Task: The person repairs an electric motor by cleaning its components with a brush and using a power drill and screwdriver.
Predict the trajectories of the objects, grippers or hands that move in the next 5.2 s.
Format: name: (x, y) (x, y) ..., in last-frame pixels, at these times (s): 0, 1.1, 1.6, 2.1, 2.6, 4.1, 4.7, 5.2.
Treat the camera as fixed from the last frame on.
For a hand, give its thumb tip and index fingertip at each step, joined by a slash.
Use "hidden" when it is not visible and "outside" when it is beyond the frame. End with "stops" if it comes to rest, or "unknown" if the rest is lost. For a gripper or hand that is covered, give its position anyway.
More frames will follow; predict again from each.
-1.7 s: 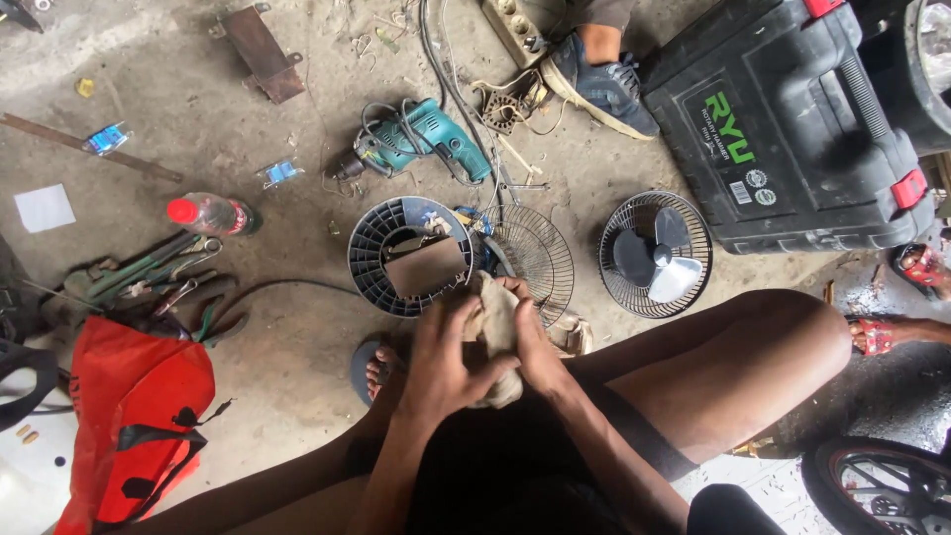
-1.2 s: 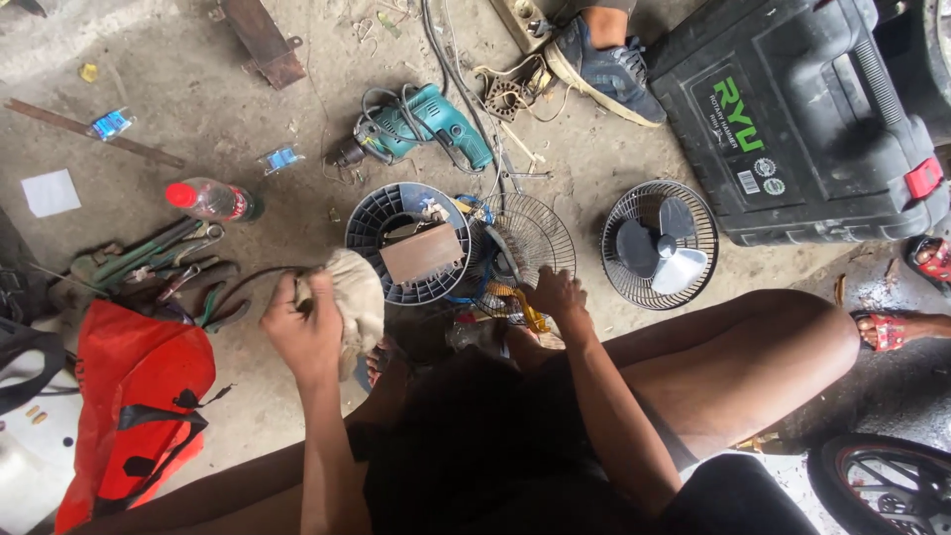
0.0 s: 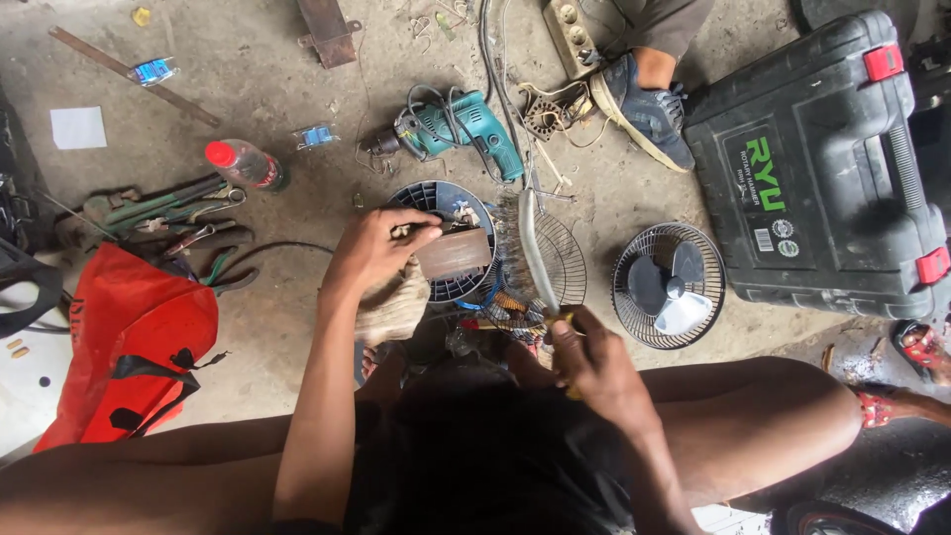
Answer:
dirty beige cloth rag: (394, 308) (404, 295) (404, 298) (393, 294) (401, 297) (393, 295) (394, 315) (374, 311)
wire brush with yellow handle: (544, 282) (480, 244) (487, 278) (503, 272) (493, 269) (488, 279) (476, 285) (468, 275)
left hand: (436, 233)/(443, 225) (427, 195)/(404, 219) (424, 207)/(420, 227) (439, 225)/(436, 212) (445, 229)/(434, 217) (438, 234)/(430, 218) (413, 227)/(409, 229) (353, 214)/(336, 228)
right hand: (556, 327)/(549, 321) (497, 305)/(491, 253) (516, 363)/(508, 307) (512, 344)/(514, 290) (511, 342)/(508, 284) (512, 354)/(507, 300) (506, 357)/(487, 307) (493, 342)/(479, 298)

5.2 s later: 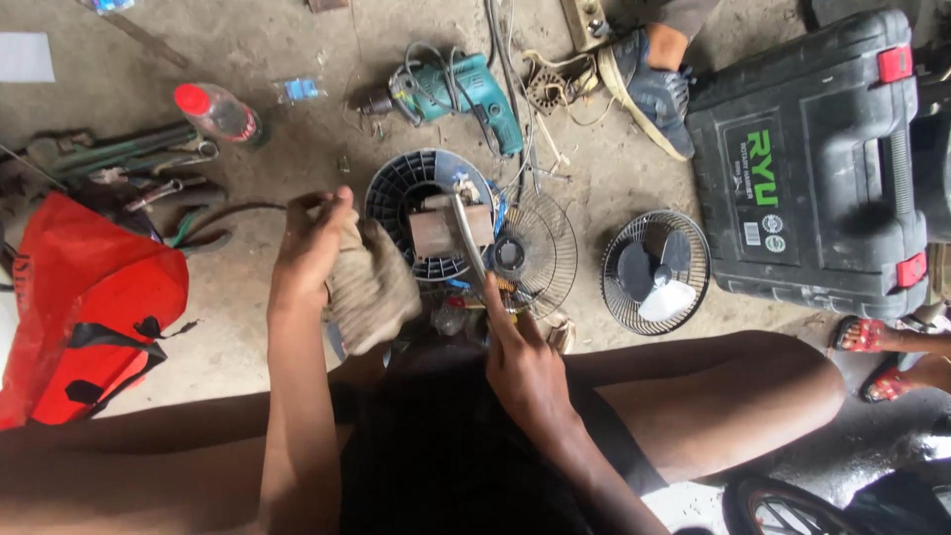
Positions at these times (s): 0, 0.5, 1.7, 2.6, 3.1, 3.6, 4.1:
dirty beige cloth rag: (369, 285) (324, 232) (181, 222) (244, 190) (250, 195) (291, 198) (310, 200)
wire brush with yellow handle: (474, 256) (469, 249) (407, 225) (415, 177) (405, 171) (431, 163) (439, 170)
left hand: (355, 178)/(332, 191) (295, 198)/(295, 188) (130, 206)/(204, 143) (155, 210)/(188, 152) (244, 236)/(212, 175) (284, 184)/(236, 181) (303, 197)/(261, 186)
right hand: (495, 328)/(484, 282) (491, 319)/(486, 266) (448, 302)/(421, 248) (448, 261)/(433, 199) (444, 252)/(428, 192) (468, 241)/(444, 186) (470, 252)/(452, 194)

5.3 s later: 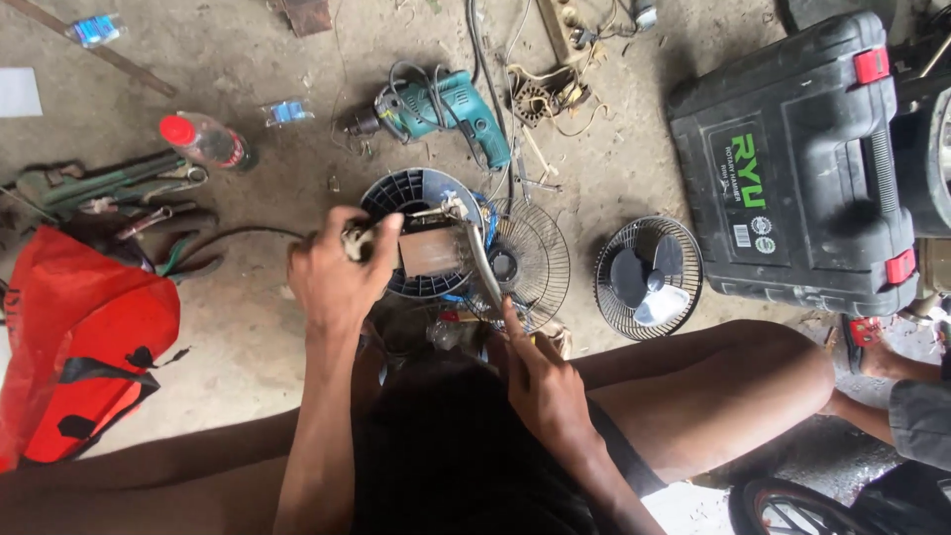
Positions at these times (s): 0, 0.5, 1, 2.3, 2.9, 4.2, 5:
dirty beige cloth rag: (358, 242) (328, 272) (334, 281) (397, 278) (380, 277) (398, 239) (433, 244)
wire brush with yellow handle: (489, 278) (506, 268) (475, 258) (486, 252) (465, 268) (562, 231) (548, 245)
left hand: (391, 216)/(360, 225) (414, 256)/(422, 196) (421, 251)/(428, 218) (431, 220)/(431, 213) (421, 218)/(424, 206) (433, 239)/(406, 226) (488, 272)/(484, 255)
right hand: (513, 354)/(506, 302) (513, 333)/(511, 286) (498, 338)/(493, 285) (492, 318)/(487, 268) (491, 351)/(475, 292) (567, 269)/(570, 234) (559, 280)/(556, 248)

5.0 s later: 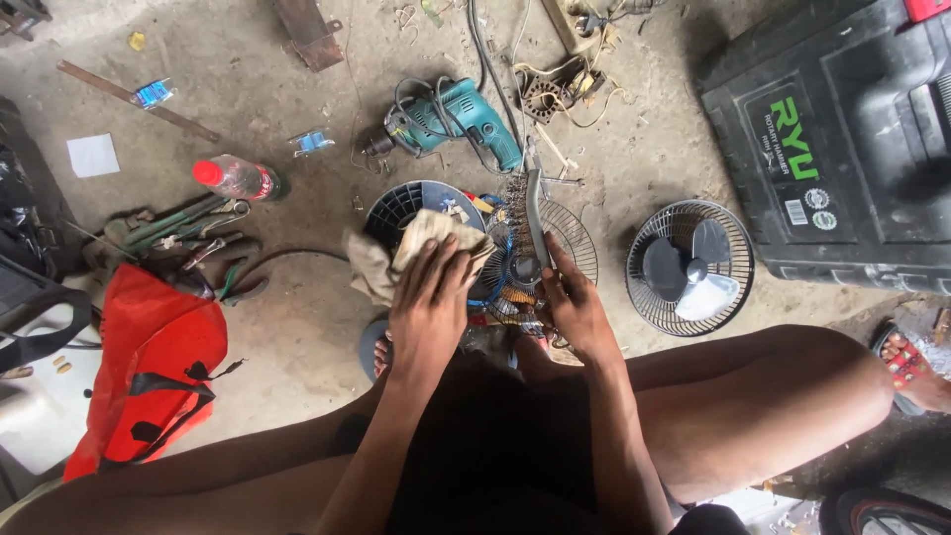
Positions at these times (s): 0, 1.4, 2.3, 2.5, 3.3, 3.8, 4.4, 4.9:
dirty beige cloth rag: (416, 250) (394, 295) (400, 323) (350, 287) (368, 291) (398, 280) (405, 283) (471, 295)
wire brush with yellow handle: (539, 238) (532, 227) (486, 271) (468, 264) (492, 250) (552, 230) (551, 227) (542, 212)
rusty laminated core with copper winding: (440, 252) (440, 252) (440, 252) (440, 252) (440, 252) (441, 256) (436, 255) (422, 241)
left hand: (472, 271)/(466, 255) (391, 309)/(390, 279) (356, 255)/(388, 257) (300, 252)/(333, 251) (368, 274)/(361, 246) (435, 288)/(403, 248) (450, 286)/(400, 265) (426, 248)/(374, 265)
right hand: (552, 271)/(550, 240) (539, 269)/(544, 235) (516, 309)/(516, 259) (507, 274)/(511, 266) (537, 261)/(543, 259) (578, 258)/(574, 222) (578, 254)/(565, 222) (567, 255)/(555, 221)

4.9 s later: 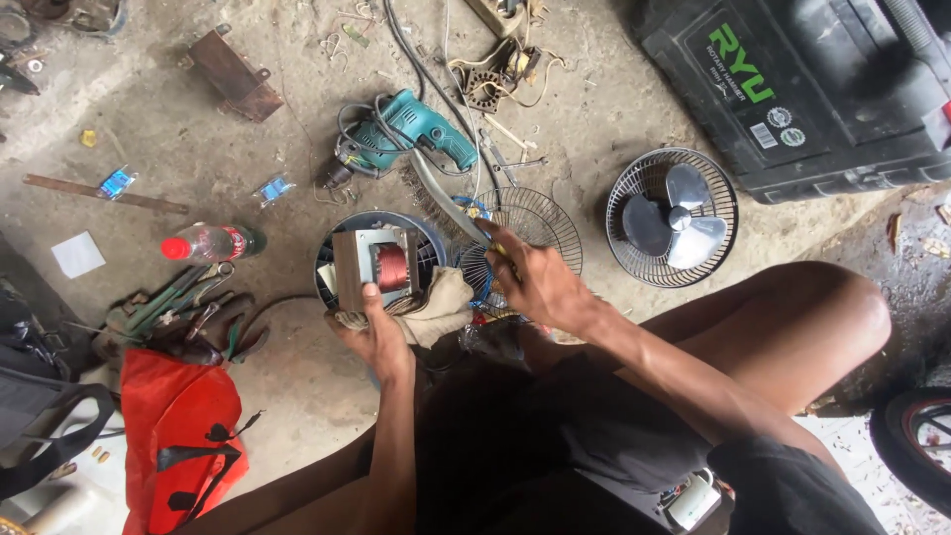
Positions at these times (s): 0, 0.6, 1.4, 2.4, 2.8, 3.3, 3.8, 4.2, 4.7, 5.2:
dirty beige cloth rag: (431, 309) (385, 316) (402, 300) (390, 302) (386, 304) (391, 299) (390, 297) (389, 298) (392, 292) (393, 290)
wire brush with yellow handle: (461, 218) (450, 262) (464, 244) (463, 260) (459, 254) (456, 235) (447, 219) (450, 233) (451, 215) (454, 208)
rusty laminated core with copper winding: (374, 267) (388, 269) (406, 262) (400, 261) (398, 264) (404, 259) (400, 255) (401, 255) (406, 252) (409, 249)
left hand: (371, 276)/(331, 304) (420, 277)/(368, 292) (447, 285)/(381, 235) (418, 285)/(378, 240) (416, 285)/(376, 241) (420, 287)/(384, 243) (418, 288)/(383, 244) (418, 287)/(381, 240) (425, 283)/(389, 233) (427, 283)/(394, 230)
right hand: (494, 254)/(477, 223) (491, 316)/(468, 272) (480, 272)/(474, 251) (477, 304)/(469, 262) (476, 298)/(468, 261) (473, 278)/(466, 238) (462, 264)/(458, 225) (469, 276)/(461, 240) (470, 266)/(464, 228) (467, 255)/(462, 218)

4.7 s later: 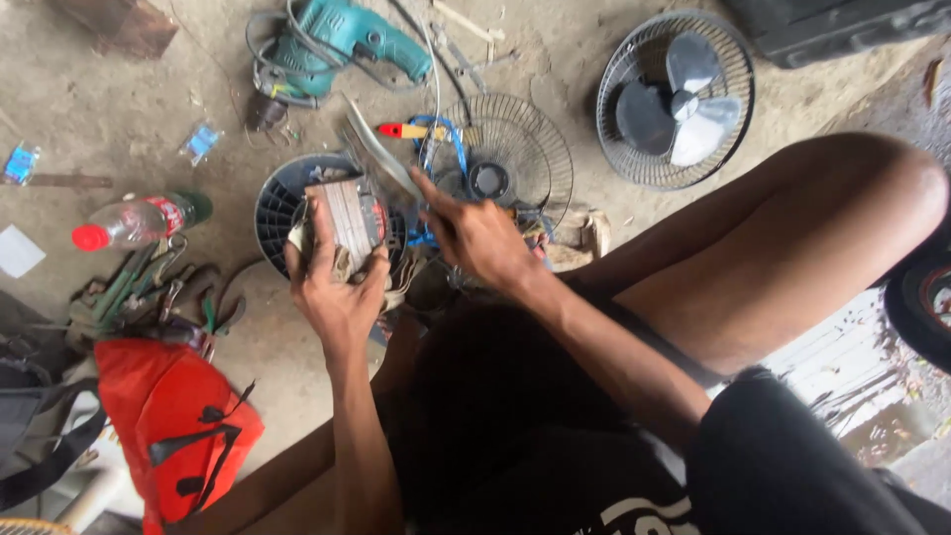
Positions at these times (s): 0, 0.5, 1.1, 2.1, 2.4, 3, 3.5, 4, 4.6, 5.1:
dirty beige cloth rag: (343, 265) (344, 261) (342, 268) (356, 316) (404, 316) (388, 201) (386, 167) (405, 163) (411, 175) (429, 169)
wire brush with yellow handle: (391, 163) (392, 155) (377, 154) (479, 171) (471, 166) (506, 181) stops
rusty laminated core with copper winding: (346, 217) (350, 213) (345, 218) (345, 236) (345, 236) (324, 236) (342, 212) (355, 213) (359, 211) (338, 240)
left hand: (384, 245)/(321, 198) (386, 244)/(327, 192) (378, 249)/(317, 198) (307, 279)/(213, 264) (357, 301)/(365, 277) (362, 219)/(285, 199) (366, 207)/(298, 187) (385, 214)/(314, 191) (383, 211)/(312, 190) (371, 246)/(282, 226)
right hand: (428, 219)/(415, 175) (425, 207)/(411, 163) (417, 203)/(402, 169) (493, 192)/(516, 144) (477, 206)/(490, 160) (384, 200)/(383, 174) (376, 181)/(388, 184) (397, 166)/(414, 156) (396, 186)/(407, 172) (415, 156)/(420, 166)

